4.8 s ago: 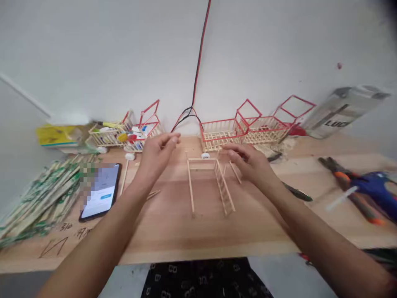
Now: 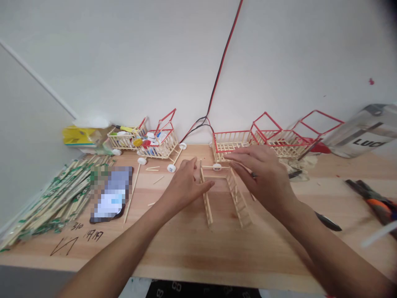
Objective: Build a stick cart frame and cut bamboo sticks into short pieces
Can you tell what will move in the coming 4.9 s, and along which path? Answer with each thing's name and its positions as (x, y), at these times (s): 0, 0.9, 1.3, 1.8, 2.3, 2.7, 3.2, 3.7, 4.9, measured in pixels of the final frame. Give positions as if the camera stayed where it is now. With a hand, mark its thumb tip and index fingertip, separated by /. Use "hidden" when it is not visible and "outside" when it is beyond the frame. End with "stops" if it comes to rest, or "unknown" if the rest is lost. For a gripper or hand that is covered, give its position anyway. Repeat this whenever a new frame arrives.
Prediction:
left hand: (212, 183)/(202, 166) (205, 179)/(206, 177) (206, 178)/(205, 179) (207, 178)/(206, 179) (206, 180)/(206, 179) (206, 180)/(206, 180) (208, 176)/(203, 180) (207, 178)/(203, 183) (205, 180)/(203, 184)
right hand: (231, 163)/(225, 157) (211, 169)/(208, 168) (210, 169)/(208, 169) (210, 168)/(210, 169) (211, 167)/(211, 170) (209, 168)/(210, 170) (221, 159)/(218, 160) (216, 169)/(217, 170) (212, 169)/(215, 172)

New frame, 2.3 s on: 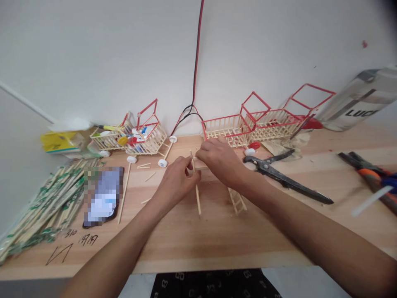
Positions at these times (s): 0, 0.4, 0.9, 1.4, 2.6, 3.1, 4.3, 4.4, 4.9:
left hand: (197, 171)/(197, 170) (197, 171)/(197, 171) (198, 167)/(193, 172) (197, 170)/(193, 175) (196, 171)/(194, 176) (197, 166)/(195, 174) (192, 158)/(193, 163) stops
right hand: (200, 158)/(201, 161) (199, 159)/(201, 161) (209, 149)/(207, 150) (207, 159)/(207, 160) (202, 160)/(206, 162) stops

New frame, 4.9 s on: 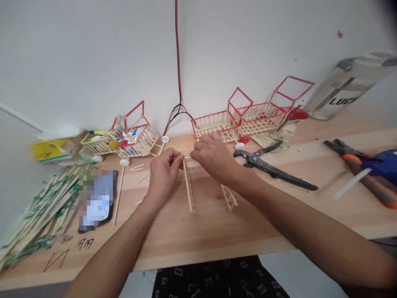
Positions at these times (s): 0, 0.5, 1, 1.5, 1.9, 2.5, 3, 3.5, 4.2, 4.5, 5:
left hand: (183, 156)/(183, 161) (182, 157)/(184, 162) (179, 163)/(183, 160) (182, 164)/(186, 164) (182, 164)/(186, 165) (182, 164)/(185, 170) (181, 164)/(184, 171) stops
right hand: (194, 157)/(197, 160) (194, 157)/(197, 159) (194, 157)/(197, 159) (194, 157)/(198, 160) (195, 157)/(197, 160) (194, 158)/(197, 161) (194, 157)/(197, 160) (194, 158)/(197, 160) (193, 158)/(197, 161) (193, 158)/(197, 161) (201, 136)/(201, 138)

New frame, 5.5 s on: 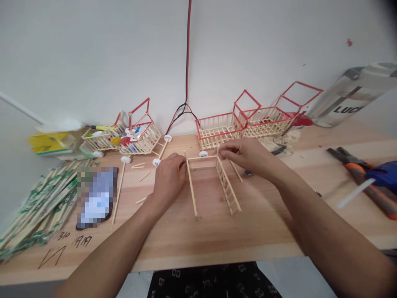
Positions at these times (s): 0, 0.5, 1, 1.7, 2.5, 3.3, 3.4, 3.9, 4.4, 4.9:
left hand: (184, 164)/(185, 173) (183, 164)/(184, 173) (181, 163)/(184, 169) (202, 159)/(207, 154) (206, 159)/(205, 162) (186, 134)/(181, 152) (193, 143)/(194, 149) (180, 139)/(179, 129) (188, 162)/(187, 152) (184, 165)/(189, 155)
right hand: (222, 153)/(222, 160) (213, 153)/(225, 163) (211, 153)/(218, 163) (212, 152)/(218, 161) (215, 162)/(226, 169) (213, 153)/(214, 156) (212, 152)/(214, 157) (210, 150)/(218, 160) (207, 153)/(201, 154) (206, 151)/(199, 156)

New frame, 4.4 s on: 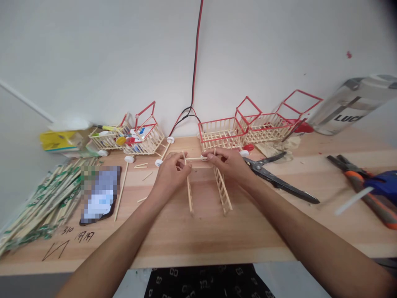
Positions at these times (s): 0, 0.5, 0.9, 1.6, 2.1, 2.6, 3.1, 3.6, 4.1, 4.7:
left hand: (190, 164)/(189, 154) (186, 166)/(191, 157) (186, 167)/(192, 158) (187, 167)/(193, 160) (187, 168)/(193, 160) (187, 167)/(192, 159) (187, 167)/(192, 162) (186, 168)/(192, 161) (186, 168)/(192, 160) (186, 169)/(193, 163)

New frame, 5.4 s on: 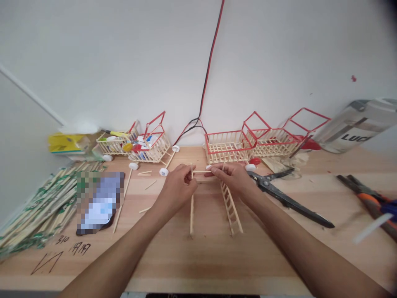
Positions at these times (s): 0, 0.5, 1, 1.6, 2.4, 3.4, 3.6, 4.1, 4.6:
left hand: (191, 180)/(198, 176) (193, 173)/(199, 175) (193, 175)/(195, 181) (192, 174)/(196, 182) (192, 173)/(198, 180) (194, 177)/(196, 164) (196, 178)/(195, 161) (191, 165)/(195, 170) (177, 157)/(177, 172)
right hand: (211, 169)/(206, 171) (211, 168)/(206, 171) (211, 169)/(206, 171) (210, 169)/(206, 170) (210, 168)/(206, 172) (227, 154)/(214, 158) (225, 155)/(215, 157) (236, 148)/(223, 152) (232, 168)/(240, 178)

